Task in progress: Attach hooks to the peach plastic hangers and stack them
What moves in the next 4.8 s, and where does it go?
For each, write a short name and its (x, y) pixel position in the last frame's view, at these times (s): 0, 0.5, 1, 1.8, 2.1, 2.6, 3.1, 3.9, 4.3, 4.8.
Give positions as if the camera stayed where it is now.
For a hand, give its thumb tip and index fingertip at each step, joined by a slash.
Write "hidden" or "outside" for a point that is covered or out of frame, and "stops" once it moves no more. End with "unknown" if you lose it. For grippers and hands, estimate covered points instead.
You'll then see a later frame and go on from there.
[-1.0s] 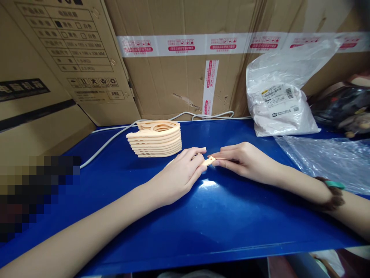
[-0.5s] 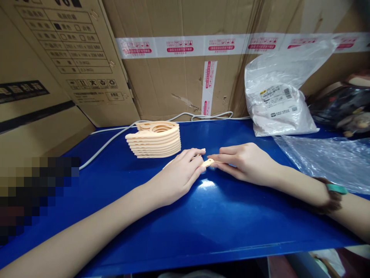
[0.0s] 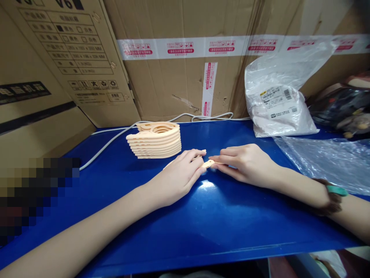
peach plastic folding hanger: (195, 162) (195, 162) (195, 163) (197, 164) (198, 165) (199, 173) (200, 170) (199, 176) (198, 172) (198, 176)
left hand: (205, 169)/(209, 167) (205, 168)/(210, 167) (205, 169)/(211, 167) (205, 170)/(212, 167) (207, 170)/(212, 168) (207, 171)/(207, 177) (207, 173)/(201, 172) (204, 166)/(197, 166) (204, 175)/(199, 165) (197, 164)/(198, 163)
right hand: (215, 167)/(211, 163) (215, 166)/(221, 167) (213, 168)/(223, 171) (215, 169)/(224, 170) (214, 171)/(223, 172) (218, 183)/(239, 187) (216, 168)/(220, 173) (212, 200)/(220, 186) (212, 184)/(220, 175) (210, 200)/(209, 190)

